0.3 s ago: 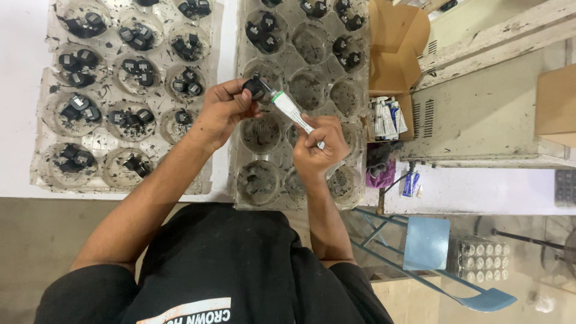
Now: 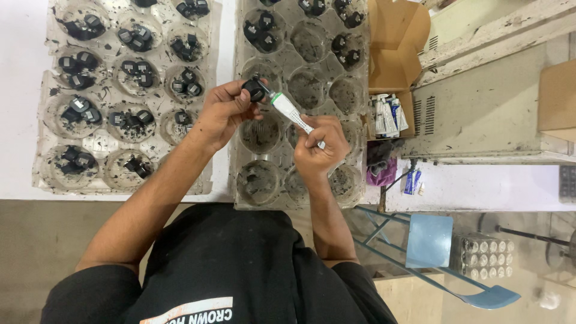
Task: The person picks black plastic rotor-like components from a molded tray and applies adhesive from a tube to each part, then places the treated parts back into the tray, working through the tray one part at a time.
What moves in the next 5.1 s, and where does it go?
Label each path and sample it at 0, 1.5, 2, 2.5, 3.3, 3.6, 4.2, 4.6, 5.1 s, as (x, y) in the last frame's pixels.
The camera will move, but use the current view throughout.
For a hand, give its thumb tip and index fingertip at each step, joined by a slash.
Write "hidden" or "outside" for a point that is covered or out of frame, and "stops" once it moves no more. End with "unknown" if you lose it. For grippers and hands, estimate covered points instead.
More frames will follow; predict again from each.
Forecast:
white adhesive tube with green collar: (291, 112) (359, 137) (304, 140) (312, 139) (332, 118) (327, 116) (326, 119) (324, 120) (329, 121)
black plastic rotor-like component: (255, 89) hidden hidden hidden (309, 34) stops
black plastic rotor-like component: (132, 165) (132, 165) (134, 169) (121, 142) (299, 75) (299, 76) (297, 81) (295, 84) (300, 96)
left hand: (248, 91)/(262, 84) (90, 140)/(92, 130) (127, 179)/(125, 170) (127, 148)/(103, 141) (294, 88)/(297, 58) (292, 91)/(297, 62) (292, 97)/(297, 68) (291, 96)/(293, 70) (290, 100)/(299, 90)
right hand: (303, 127)/(313, 141) (361, 147)/(374, 161) (311, 151)/(328, 161) (319, 152)/(334, 163) (336, 129)/(350, 152) (332, 126)/(347, 150) (337, 135)/(350, 153) (334, 133)/(348, 153) (335, 130)/(350, 153)

